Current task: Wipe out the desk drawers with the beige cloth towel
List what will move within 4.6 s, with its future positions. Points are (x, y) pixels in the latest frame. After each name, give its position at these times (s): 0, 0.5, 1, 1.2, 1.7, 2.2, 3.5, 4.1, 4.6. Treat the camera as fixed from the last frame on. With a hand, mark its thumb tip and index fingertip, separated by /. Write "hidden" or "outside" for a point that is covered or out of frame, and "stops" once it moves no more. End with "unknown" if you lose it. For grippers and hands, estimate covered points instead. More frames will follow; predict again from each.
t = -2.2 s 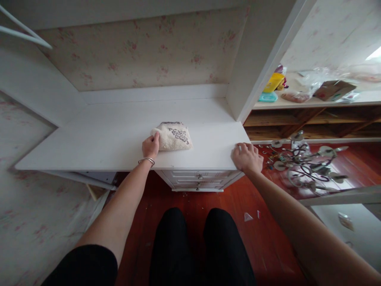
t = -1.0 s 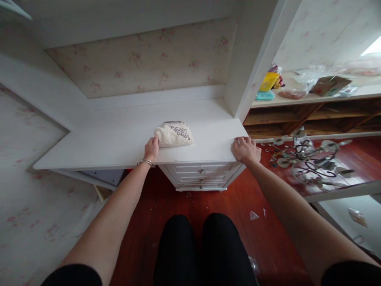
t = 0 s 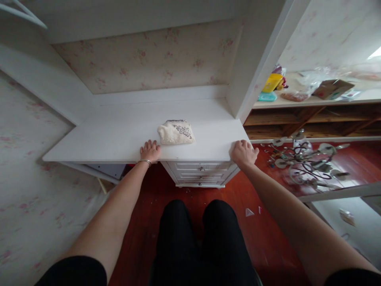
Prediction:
beige patterned cloth towel: (177, 133) (177, 133) (177, 133) (177, 133) (177, 133) (177, 133) (176, 130) (177, 141) (176, 143)
white wooden desk drawer: (201, 168) (201, 168) (204, 168) (204, 166) (207, 179) (206, 197) (205, 203) stops
left hand: (158, 145)/(155, 141) (157, 157)/(155, 151) (159, 157)/(157, 150) (159, 158)/(156, 150) (158, 158)/(156, 150) (158, 158)/(156, 150) (178, 143)/(180, 136) (177, 155)/(180, 148) (176, 161)/(182, 148)
right hand: (237, 146)/(235, 145) (207, 179)/(201, 171) (200, 177)/(197, 169) (203, 175)/(198, 169) (204, 202)/(200, 201) (208, 241)/(203, 236) (214, 259)/(205, 254) (213, 258)/(206, 249) (213, 257)/(205, 248)

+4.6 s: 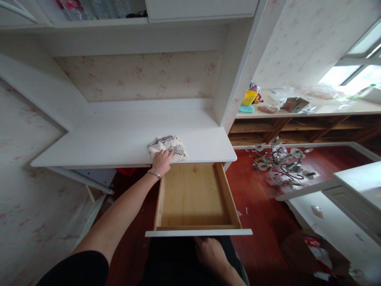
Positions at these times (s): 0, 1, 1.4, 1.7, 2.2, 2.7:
beige patterned cloth towel: (168, 147) (208, 177) (209, 176) (194, 175) (181, 178) (184, 199)
left hand: (168, 162)/(174, 151) (208, 190)/(215, 185) (210, 191)/(216, 180) (192, 185)/(199, 173) (179, 193)/(186, 178) (184, 217)/(189, 205)

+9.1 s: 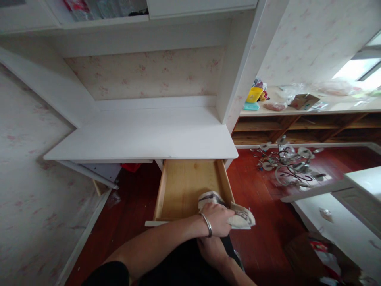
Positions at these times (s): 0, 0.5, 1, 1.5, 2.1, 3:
beige patterned cloth towel: (229, 211) (245, 184) (234, 196) (222, 168) (191, 178) (148, 211)
white wooden desk drawer: (194, 193) (192, 194) (195, 193) (194, 195) (196, 193) (196, 171)
left hand: (226, 226)/(230, 222) (235, 199)/(247, 190) (231, 201)/(239, 200) (220, 166)/(226, 164) (180, 178)/(183, 166) (143, 212)/(137, 208)
right hand: (201, 237)/(195, 232) (200, 238)/(191, 233) (201, 239)/(190, 231) (201, 238)/(190, 234) (196, 229)/(191, 230) (192, 179)/(189, 179)

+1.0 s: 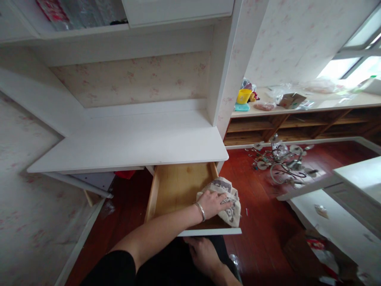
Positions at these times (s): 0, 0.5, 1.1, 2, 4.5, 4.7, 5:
beige patterned cloth towel: (225, 200) (213, 171) (179, 184) (135, 222) (211, 171) (205, 175) (189, 178)
white wooden desk drawer: (187, 199) (186, 201) (188, 199) (188, 175) (183, 170) stops
left hand: (222, 206)/(231, 204) (211, 170)/(217, 167) (167, 185)/(171, 173) (129, 224)/(124, 220) (210, 168)/(210, 167) (205, 171)/(204, 171) (189, 176)/(187, 175)
right hand: (193, 248)/(182, 240) (193, 246)/(182, 243) (187, 238)/(183, 239) (184, 184)/(182, 184) unknown

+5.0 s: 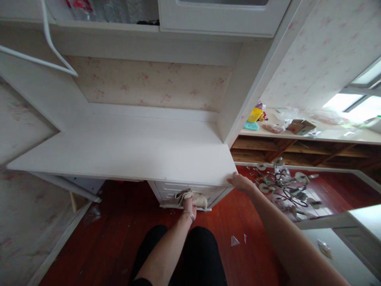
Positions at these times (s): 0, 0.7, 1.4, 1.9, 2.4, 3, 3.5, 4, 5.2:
beige patterned cloth towel: (193, 199) (163, 190) (213, 194) (199, 198) (183, 206) (176, 195) (150, 190) (163, 160) (163, 157)
left hand: (194, 196)/(191, 194) (163, 189)/(161, 185) (209, 192)/(210, 187) (197, 196)/(197, 194) (185, 201)/(185, 199) (174, 193)/(171, 188) (147, 190)/(143, 183) (165, 174)/(174, 165) (130, 169)/(125, 164)

